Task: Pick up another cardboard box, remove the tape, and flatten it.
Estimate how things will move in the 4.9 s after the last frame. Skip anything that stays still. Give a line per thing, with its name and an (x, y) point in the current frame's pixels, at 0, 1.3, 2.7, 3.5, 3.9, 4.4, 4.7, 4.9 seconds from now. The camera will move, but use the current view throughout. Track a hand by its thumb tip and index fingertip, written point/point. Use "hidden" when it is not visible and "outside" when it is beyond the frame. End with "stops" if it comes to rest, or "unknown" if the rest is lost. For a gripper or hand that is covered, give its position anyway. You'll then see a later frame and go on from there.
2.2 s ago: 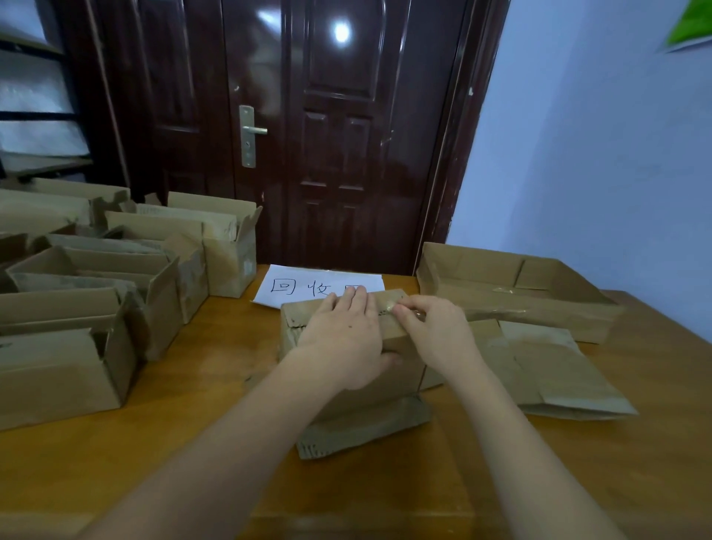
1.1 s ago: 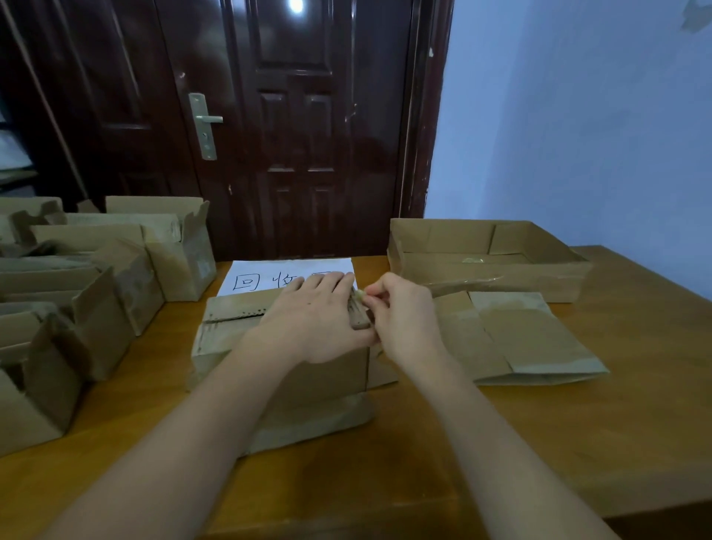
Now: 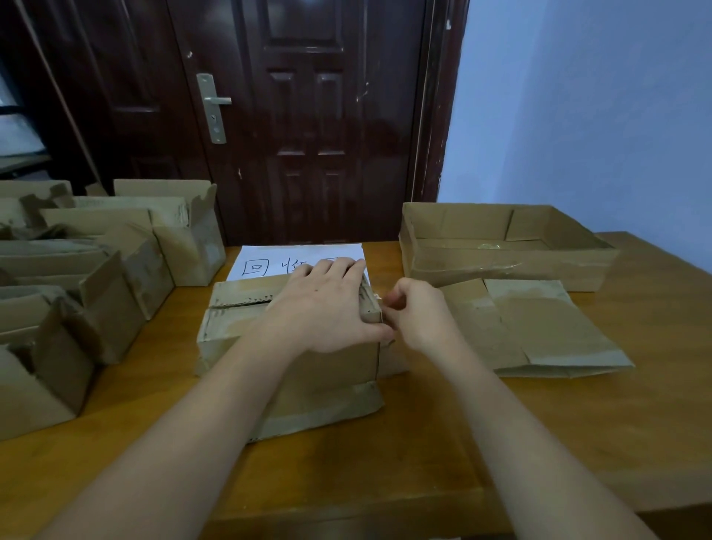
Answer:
cardboard box with yellow sticker: (298, 351) (298, 349) (267, 367) (268, 348) (270, 345) (270, 342) stops
strip of clear tape: (379, 301) (395, 237) hidden hidden hidden hidden hidden hidden
left hand: (395, 328)/(364, 256) (398, 326)/(361, 262) (225, 379)/(239, 343) (257, 335)/(232, 263) (253, 336)/(236, 267) (246, 333)/(250, 313) (171, 322)/(189, 303) (188, 305)/(200, 290)
right hand: (378, 304)/(385, 303) (404, 241)/(392, 228) (326, 349)/(292, 320) (295, 388)/(287, 333) (264, 350)/(291, 266) (267, 351)/(289, 272) (266, 349)/(289, 278) (267, 348)/(289, 283)

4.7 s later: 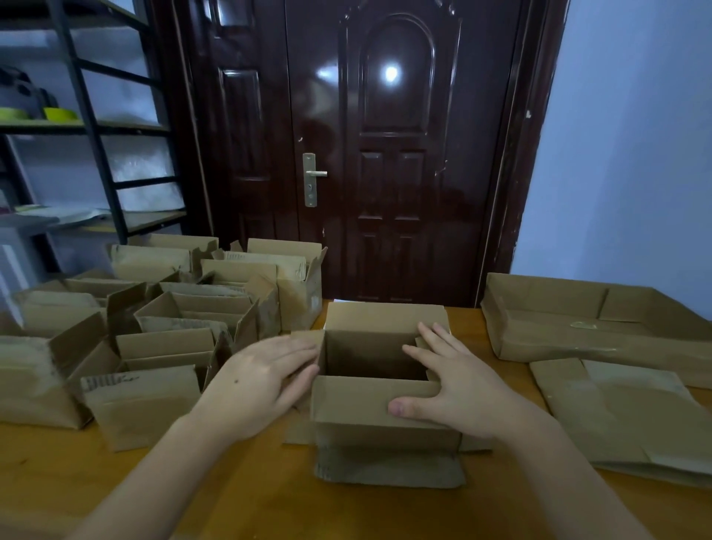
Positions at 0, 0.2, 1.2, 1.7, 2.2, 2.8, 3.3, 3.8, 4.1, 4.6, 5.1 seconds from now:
cardboard box with yellow sticker: (384, 393) (384, 390) (393, 387) (392, 395) (423, 434) (416, 436) (432, 420) (418, 453) (414, 465) (394, 468) (389, 454)
left hand: (316, 366)/(321, 351) (335, 354)/(331, 340) (370, 358)/(351, 315) (388, 390)/(349, 310) (475, 471)/(467, 390) (402, 364)/(370, 324) (407, 363)/(373, 309) (395, 404)/(369, 352) (390, 410)/(361, 376) (394, 491)/(369, 409) (349, 431)/(320, 385)
right hand: (391, 401)/(399, 338) (391, 400)/(397, 343) (452, 390)/(455, 336) (451, 366)/(468, 331) (461, 362)/(511, 319) (489, 390)/(495, 336) (494, 378)/(496, 325) (437, 453)/(458, 369) (438, 465)/(445, 399) (450, 427)/(463, 430) (437, 429)/(451, 396)

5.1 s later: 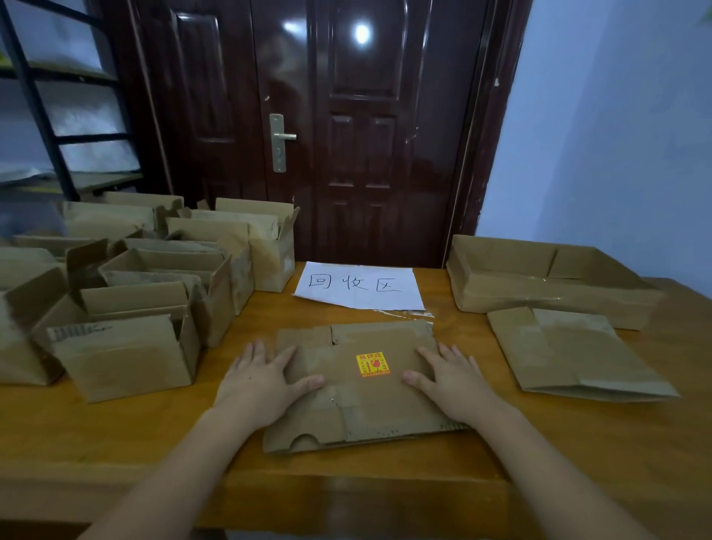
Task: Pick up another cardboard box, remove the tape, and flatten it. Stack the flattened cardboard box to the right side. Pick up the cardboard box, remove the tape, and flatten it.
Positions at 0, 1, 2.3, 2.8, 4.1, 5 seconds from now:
cardboard box with yellow sticker: (362, 384) (524, 347) (587, 366) stops
small cardboard box: (125, 343) (125, 343) (125, 343) (125, 343) (208, 361) (392, 329)
left hand: (324, 373)/(295, 337) (493, 344)/(460, 304) (485, 346)/(476, 317) (298, 308)/(292, 273) (157, 383)/(169, 352) (393, 330)/(375, 333)
right hand: (404, 368)/(417, 342) (562, 346)/(570, 322) (526, 342)/(516, 314) (317, 303)/(308, 269) (244, 360)/(209, 348) (407, 339)/(402, 303)

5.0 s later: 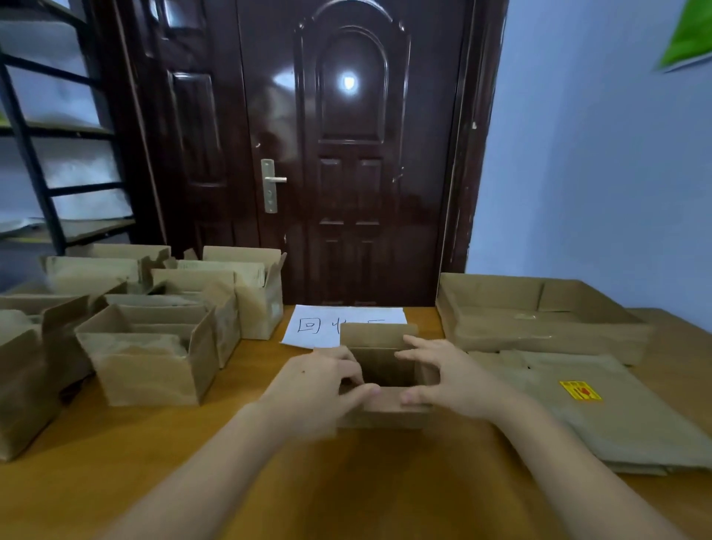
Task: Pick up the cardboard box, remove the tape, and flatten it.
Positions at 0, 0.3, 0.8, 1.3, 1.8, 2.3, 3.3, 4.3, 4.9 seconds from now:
small cardboard box: (380, 381) (382, 384) (381, 390) (377, 374) (377, 371) (376, 358) (369, 402) stops
strip of clear tape: hidden hidden hidden hidden hidden (335, 348) (368, 366) (360, 377) (361, 377)
left hand: (379, 386)/(363, 386) (387, 408)/(369, 340) (386, 400)/(365, 343) (377, 391)/(355, 333) (347, 408)/(325, 360) (346, 388)/(331, 343) (353, 400)/(340, 351) (377, 448)/(360, 387) (377, 432)/(360, 391)
right hand: (396, 393)/(390, 352) (395, 405)/(395, 341) (394, 391)/(395, 340) (399, 379)/(427, 332) (411, 413)/(435, 369) (408, 388)/(419, 337) (398, 376)/(393, 349) (384, 456)/(375, 395) (386, 444)/(380, 395)

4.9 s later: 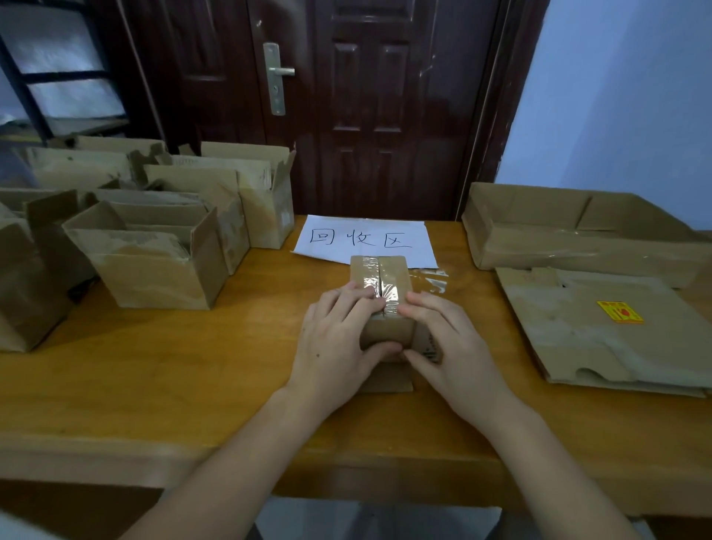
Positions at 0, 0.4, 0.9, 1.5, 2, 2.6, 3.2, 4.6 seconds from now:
left hand: (396, 342)/(379, 301) (403, 359)/(377, 301) (385, 346)/(376, 299) (387, 346)/(379, 299) (403, 353)/(376, 299) (390, 358)/(373, 296) (388, 362)/(376, 297) (370, 348)/(378, 339)
right hand: (404, 354)/(400, 305) (414, 354)/(398, 304) (409, 355)/(398, 306) (415, 353)/(402, 303) (413, 355)/(402, 303) (409, 353)/(400, 301) (389, 348)/(387, 342) (386, 347)/(383, 331)

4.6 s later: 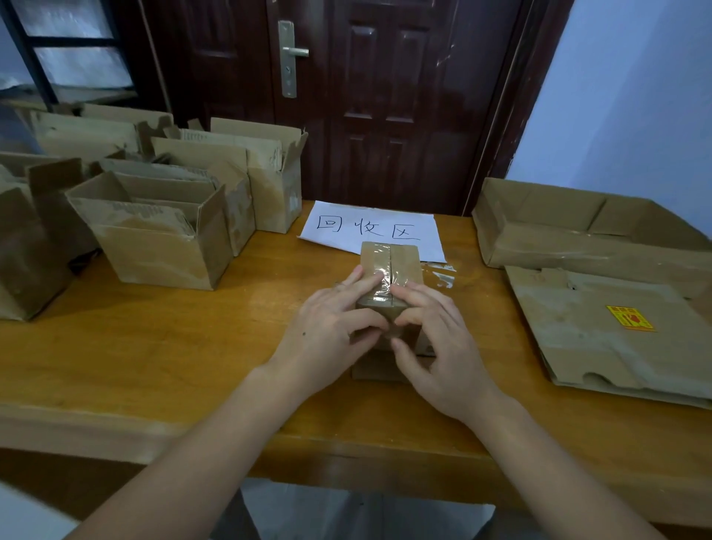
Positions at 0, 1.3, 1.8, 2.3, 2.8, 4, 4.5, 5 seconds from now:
strip of clear tape: (386, 283) (389, 287) (387, 282) (388, 283) (391, 269) (388, 265) (405, 258) (397, 261)
left hand: (375, 338)/(384, 330) (371, 308)/(379, 304) (378, 304)/(378, 297) (373, 312)/(369, 297) (417, 319)/(378, 264) (408, 312)/(376, 256) (401, 313)/(377, 274) (410, 282)/(369, 271)
right hand: (393, 338)/(390, 323) (396, 328)/(391, 316) (397, 310)/(391, 297) (402, 296)/(398, 290) (402, 286)/(381, 279) (382, 264)/(389, 247) (417, 247)/(415, 251) (396, 251)/(395, 257)

